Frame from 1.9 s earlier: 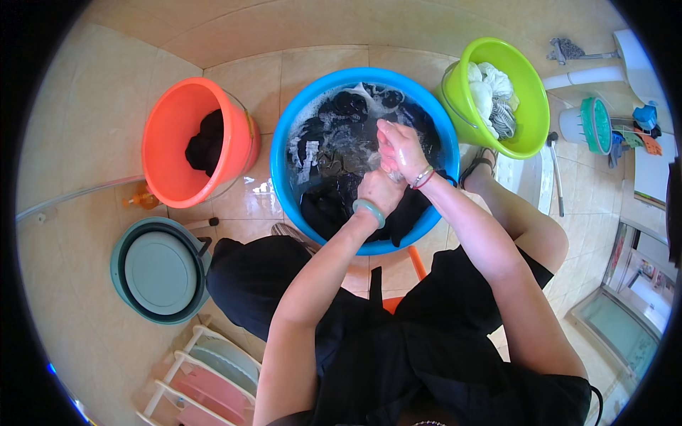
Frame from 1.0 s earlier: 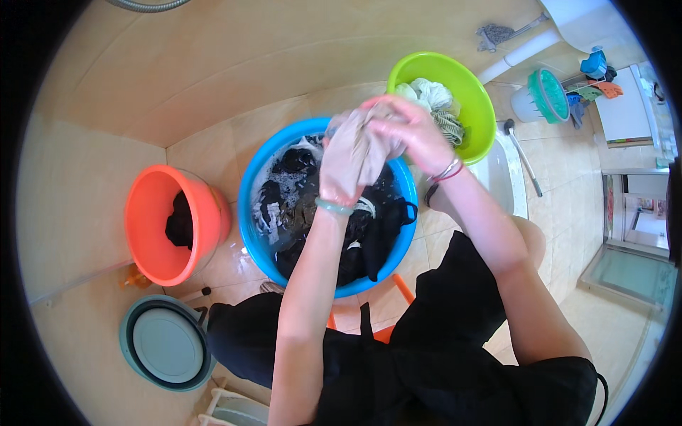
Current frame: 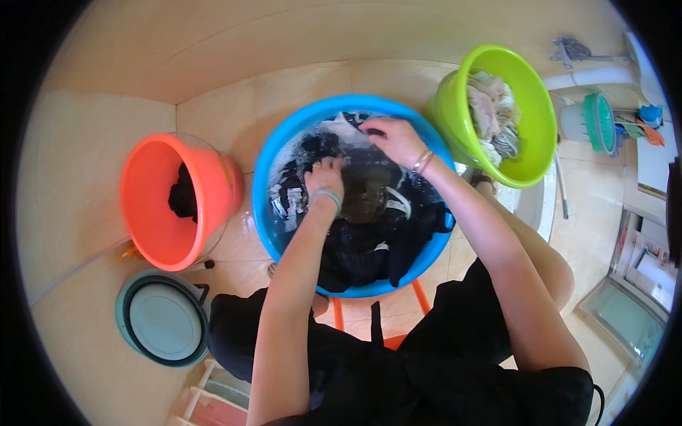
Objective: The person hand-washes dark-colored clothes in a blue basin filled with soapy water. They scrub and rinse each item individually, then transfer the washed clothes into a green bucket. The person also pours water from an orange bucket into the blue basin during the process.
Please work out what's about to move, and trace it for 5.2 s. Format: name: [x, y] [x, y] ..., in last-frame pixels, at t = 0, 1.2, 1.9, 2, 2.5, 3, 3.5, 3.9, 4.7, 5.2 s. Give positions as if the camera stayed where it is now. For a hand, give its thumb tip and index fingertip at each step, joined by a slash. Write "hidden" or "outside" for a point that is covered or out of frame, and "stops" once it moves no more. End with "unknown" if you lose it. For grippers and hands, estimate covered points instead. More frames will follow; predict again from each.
white small garment: [350, 130] [361, 138] [345, 154] [347, 159] [356, 176] [364, 185] [348, 161] [345, 166] [356, 182] [344, 162]
left hand: [340, 178]/[341, 157] [331, 149]/[348, 144] [337, 149]/[344, 146] [335, 149]/[333, 143] [325, 153]/[348, 167] [342, 162]/[353, 166] [335, 163]/[328, 155] [339, 146]/[349, 144] [330, 160]/[343, 165] [332, 165]/[325, 155]
right hand: [374, 138]/[367, 127] [370, 147]/[371, 127] [352, 161]/[347, 156] [347, 189]/[341, 180] [317, 213]/[335, 215] [360, 151]/[369, 158] [361, 159]/[361, 153] [335, 211]/[329, 202] [357, 147]/[364, 154] [358, 164]/[356, 152]

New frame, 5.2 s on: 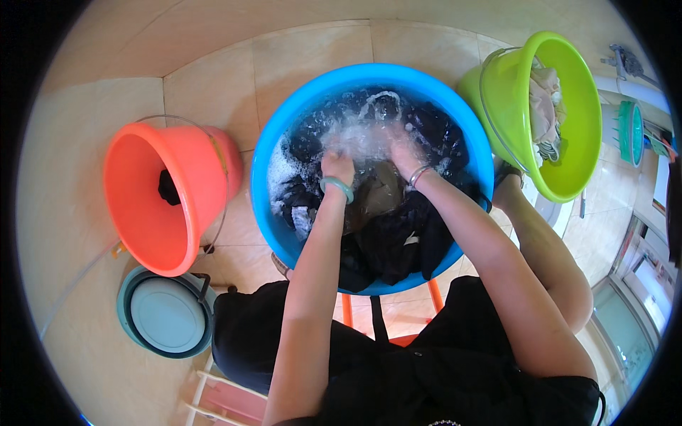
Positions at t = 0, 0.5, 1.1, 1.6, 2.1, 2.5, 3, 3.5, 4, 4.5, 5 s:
white small garment: [362, 140] [378, 145] [410, 183] [404, 229] [406, 227] [408, 226] [410, 225] [503, 135] [560, 114] stops
olive-brown garment: [377, 193] [377, 193] [377, 193] [377, 193] [377, 193] [377, 193] [377, 193] [377, 193] [377, 193] [373, 198] outside
left hand: [348, 142]/[340, 129] [346, 136]/[362, 131] [393, 187]/[409, 175] [385, 200]/[391, 180] [442, 262]/[455, 269] [453, 315]/[462, 312] [411, 229]/[409, 216] [481, 132]/[480, 114] [420, 180]/[401, 144] [347, 184]/[346, 180] unknown
right hand: [379, 144]/[377, 129] [388, 185]/[383, 177] [432, 163]/[407, 141] [421, 236]/[413, 219] [423, 202]/[404, 229] [395, 204]/[427, 237] [421, 183]/[396, 188] [538, 138]/[527, 116] [574, 148]/[557, 128] [410, 197]/[410, 151] [357, 223]/[382, 150]

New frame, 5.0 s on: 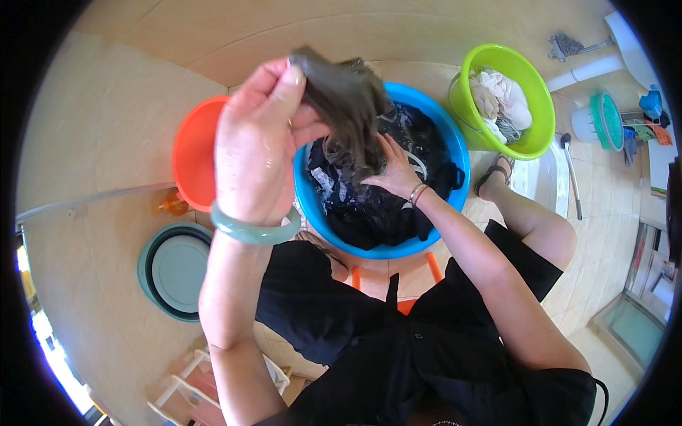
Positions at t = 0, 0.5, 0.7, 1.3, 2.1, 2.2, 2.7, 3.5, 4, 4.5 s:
olive-brown garment: [346, 106] [326, 98] [362, 142] [381, 163] [384, 138] [385, 143] [383, 145] [374, 140] [379, 160] [385, 161]
left hand: [294, 65]/[315, 68] [238, 64]/[252, 54] [331, 125]/[330, 122] [373, 178]/[372, 166] [340, 132]/[372, 123] [351, 134]/[382, 127] [361, 143]/[379, 138] [374, 155]/[357, 139] [370, 150]/[370, 156] [364, 143]/[376, 135]
right hand: [364, 184]/[380, 133] [421, 140]/[419, 115] [403, 161]/[402, 133] [384, 161]/[382, 150] [385, 194]/[368, 195] [378, 220]/[356, 210] [354, 182]/[365, 174] [383, 157]/[385, 131] [381, 148]/[384, 140] [372, 209]/[373, 209]

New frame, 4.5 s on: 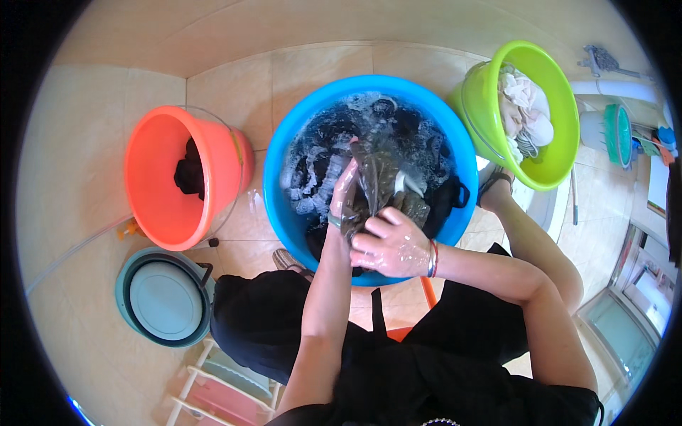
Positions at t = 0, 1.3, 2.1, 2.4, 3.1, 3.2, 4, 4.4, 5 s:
olive-brown garment: [378, 192] [370, 156] hidden hidden [391, 223] [392, 246] [410, 200] [408, 202] [440, 260]
left hand: [350, 160]/[364, 145] [342, 179]/[326, 164] [360, 183]/[357, 175] [355, 176]/[355, 165] [333, 176]/[382, 155] [330, 184]/[377, 168] [395, 225]/[380, 192] [413, 213]/[391, 193] [428, 309]/[439, 299]
right hand: [363, 258]/[364, 256] [391, 164]/[401, 122] [381, 152]/[388, 142] [379, 157]/[384, 147] [407, 275]/[439, 241] [415, 313]/[443, 276] [438, 153]/[411, 155] [456, 164]/[418, 157] [429, 188]/[389, 176]

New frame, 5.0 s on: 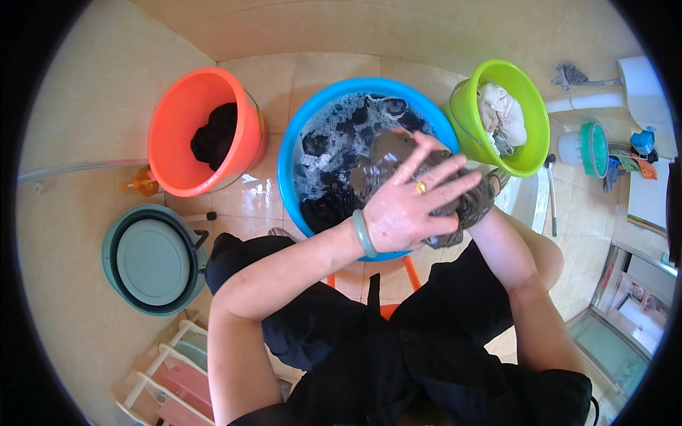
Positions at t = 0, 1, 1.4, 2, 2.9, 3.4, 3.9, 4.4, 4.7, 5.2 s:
olive-brown garment: [437, 190] [390, 153] [379, 151] [413, 183] [395, 195] [411, 163] [449, 129] [512, 115] stops
black garment with white trim: [394, 112] [394, 112] [394, 112] [394, 112] [394, 112] [394, 112] [394, 112] [394, 112] [394, 112] [378, 135]
left hand: [427, 235]/[438, 220] [364, 111]/[358, 106] [345, 121]/[332, 112] [445, 237]/[444, 234] [421, 223]/[420, 218] [404, 186]/[406, 177] [431, 91]/[435, 87] [482, 96]/[467, 85] [363, 151]/[353, 134] [362, 165]/[363, 148]
right hand: [428, 136]/[400, 130] [438, 130]/[401, 125] [446, 151]/[405, 133] [390, 151]/[369, 154] [358, 158]/[366, 175] [413, 115]/[392, 130] [499, 124]/[477, 113] [517, 142]/[500, 135] [420, 141]/[417, 135] [377, 141]/[388, 124]

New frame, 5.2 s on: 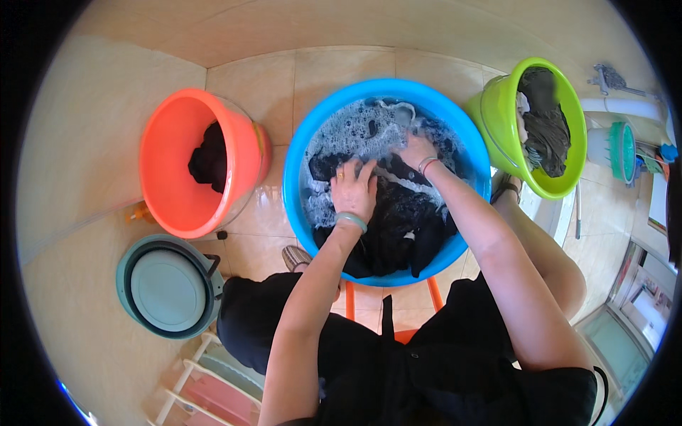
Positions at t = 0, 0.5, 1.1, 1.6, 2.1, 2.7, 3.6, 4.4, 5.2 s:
black garment with white trim: [392, 165] [389, 156] [429, 188] [538, 313] [385, 185] [371, 163] [405, 172] [389, 170] [458, 202]
left hand: [373, 183]/[374, 164] [371, 166]/[360, 135] [377, 177]/[358, 127] [411, 175]/[408, 148] [344, 169]/[317, 177] [345, 150]/[354, 152] [355, 172]/[370, 164] [365, 155]/[358, 161] [346, 165]/[360, 158]
right hand: [389, 148]/[401, 126] [403, 144]/[410, 138] [494, 173]/[489, 139] [649, 257]/[642, 161] [413, 169]/[429, 129] [381, 172]/[381, 156] [359, 191]/[370, 191] [396, 164]/[401, 152] [359, 221]/[379, 219]

